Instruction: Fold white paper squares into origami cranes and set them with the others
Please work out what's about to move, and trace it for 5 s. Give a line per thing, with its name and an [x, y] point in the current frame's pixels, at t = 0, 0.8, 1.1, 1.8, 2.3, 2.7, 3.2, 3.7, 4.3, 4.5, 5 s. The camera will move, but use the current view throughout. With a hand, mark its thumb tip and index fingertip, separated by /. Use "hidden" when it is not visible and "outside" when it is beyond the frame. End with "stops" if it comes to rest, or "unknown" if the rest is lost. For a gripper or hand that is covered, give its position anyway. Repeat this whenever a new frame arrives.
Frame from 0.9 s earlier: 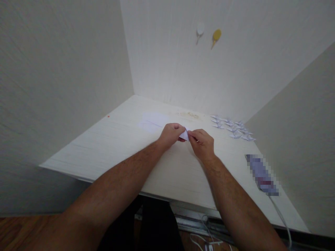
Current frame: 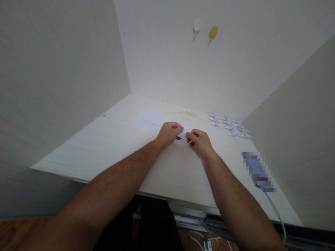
right hand: [186, 133]/[189, 138] [185, 133]/[189, 139] [185, 133]/[188, 139] [185, 133]/[187, 138] [185, 134]/[187, 139] [185, 134]/[186, 139] [184, 134]/[187, 139] [185, 136]/[188, 139] [184, 134]/[186, 138] [186, 132]/[188, 137] [189, 131]/[188, 131]

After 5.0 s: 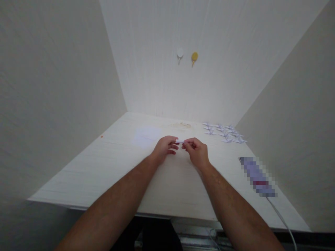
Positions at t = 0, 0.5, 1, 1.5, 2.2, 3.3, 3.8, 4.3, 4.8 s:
left hand: [177, 139]/[177, 140] [182, 147]/[177, 147] [183, 149]/[184, 146] [183, 149]/[182, 147] [184, 150]/[182, 148] [182, 146]/[178, 150] [182, 143]/[180, 144] [183, 142]/[179, 144] [182, 144]/[179, 145]
right hand: [185, 143]/[184, 143] [184, 148]/[184, 147] [186, 144]/[189, 144] [187, 143]/[190, 144] [187, 143]/[194, 141] [186, 142]/[189, 136] [183, 146]/[186, 142] stops

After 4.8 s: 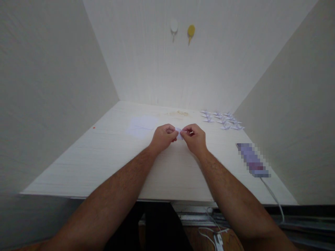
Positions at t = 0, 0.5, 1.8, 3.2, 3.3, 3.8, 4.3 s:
right hand: [183, 132]/[183, 132] [181, 132]/[181, 132] [179, 136]/[175, 136] [179, 136]/[181, 138] stops

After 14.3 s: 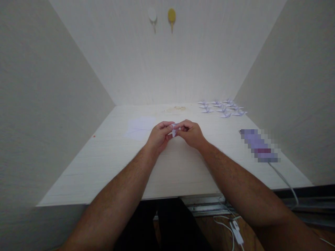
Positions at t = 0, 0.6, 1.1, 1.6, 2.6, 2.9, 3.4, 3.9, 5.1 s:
right hand: [176, 131]/[174, 128] [175, 131]/[175, 130] [176, 132]/[176, 132] [175, 132]/[175, 132] [176, 132]/[177, 132] [176, 132]/[177, 132] [177, 131]/[178, 132] [177, 131]/[179, 132] [181, 129]/[183, 131]

